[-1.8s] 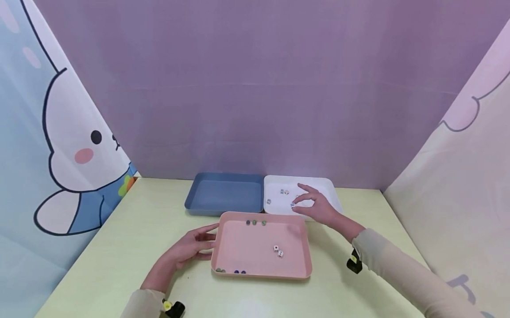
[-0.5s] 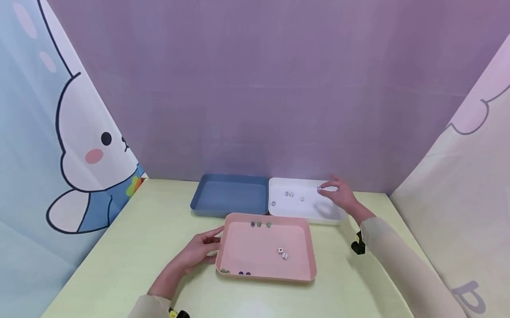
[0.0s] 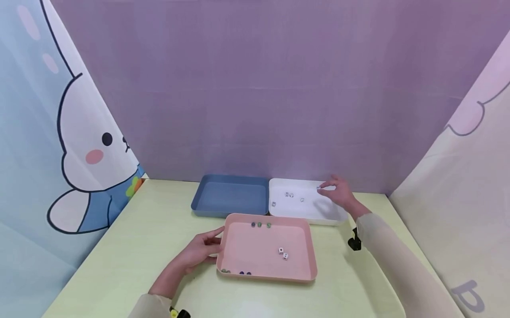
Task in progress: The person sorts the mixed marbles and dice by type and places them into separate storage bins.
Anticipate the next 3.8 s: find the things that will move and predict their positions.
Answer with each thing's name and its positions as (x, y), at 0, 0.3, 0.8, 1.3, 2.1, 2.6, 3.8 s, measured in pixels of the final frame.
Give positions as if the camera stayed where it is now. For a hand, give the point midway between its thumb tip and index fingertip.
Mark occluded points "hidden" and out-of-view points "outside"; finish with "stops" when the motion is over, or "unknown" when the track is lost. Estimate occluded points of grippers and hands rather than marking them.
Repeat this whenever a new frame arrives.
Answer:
small white die: (319, 188) (302, 195) stops
right hand: (318, 190) (321, 190) (321, 192) (308, 199) (287, 224) (282, 238) (278, 253)

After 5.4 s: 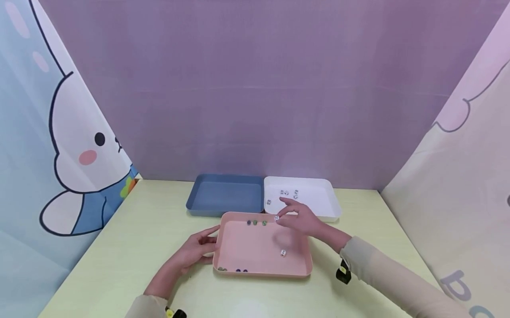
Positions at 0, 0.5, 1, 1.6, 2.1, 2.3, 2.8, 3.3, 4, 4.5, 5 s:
small white die: (277, 217) (288, 209) (298, 199) (304, 192) (310, 184) (309, 184) (311, 184) (310, 185) (300, 192) stops
right hand: (276, 221) (288, 211) (297, 202) (303, 194) (309, 186) (310, 186) (311, 187) (310, 187) (308, 190) (303, 195) (290, 215)

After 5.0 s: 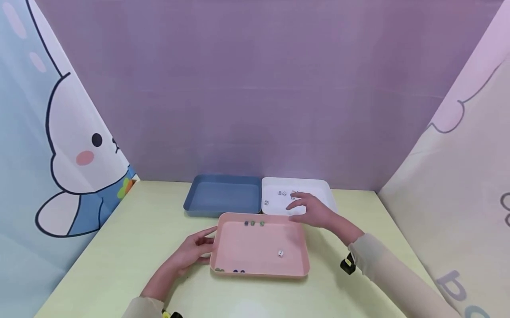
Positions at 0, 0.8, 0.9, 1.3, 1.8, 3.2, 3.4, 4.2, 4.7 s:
small white die: (280, 254) (280, 254) (280, 254) (280, 254) hidden (273, 248) (273, 237) (281, 220) (288, 211)
right hand: (287, 216) (277, 245) (277, 249) (280, 252) (276, 252) (272, 248) (273, 240) (280, 223) (287, 213)

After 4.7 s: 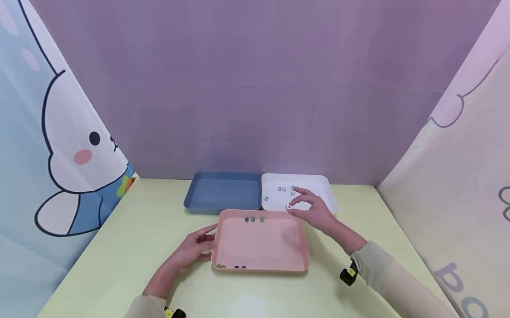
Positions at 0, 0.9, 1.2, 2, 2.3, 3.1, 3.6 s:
small white die: (288, 208) (296, 194) (303, 188) (306, 181) (308, 179) (308, 196) (308, 196)
right hand: (287, 210) (295, 197) (303, 190) (307, 182) stops

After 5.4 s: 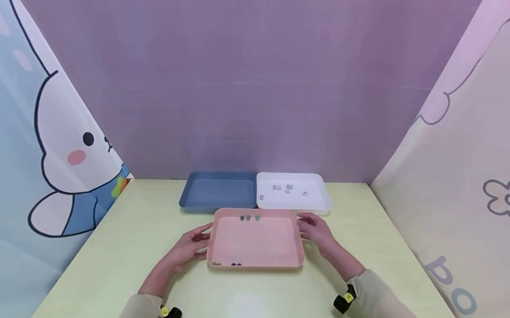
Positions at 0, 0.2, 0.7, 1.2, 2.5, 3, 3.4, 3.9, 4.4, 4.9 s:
green glass marble: (257, 218) (257, 218) (257, 218) (257, 218) (257, 218) hidden hidden hidden (259, 210) (257, 202)
left hand: (210, 233) (210, 233) (210, 233) (211, 233) (257, 211) (255, 216) (256, 214) (257, 214) (258, 213) (257, 204)

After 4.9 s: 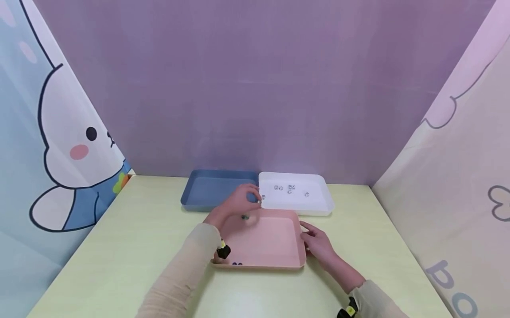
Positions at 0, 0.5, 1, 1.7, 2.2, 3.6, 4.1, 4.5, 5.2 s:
green glass marble: (259, 201) (256, 187) (255, 191) hidden hidden hidden hidden hidden hidden
left hand: (260, 204) (256, 189) (255, 192) (257, 194) (257, 196) (243, 216) (242, 213) (248, 216) (252, 212)

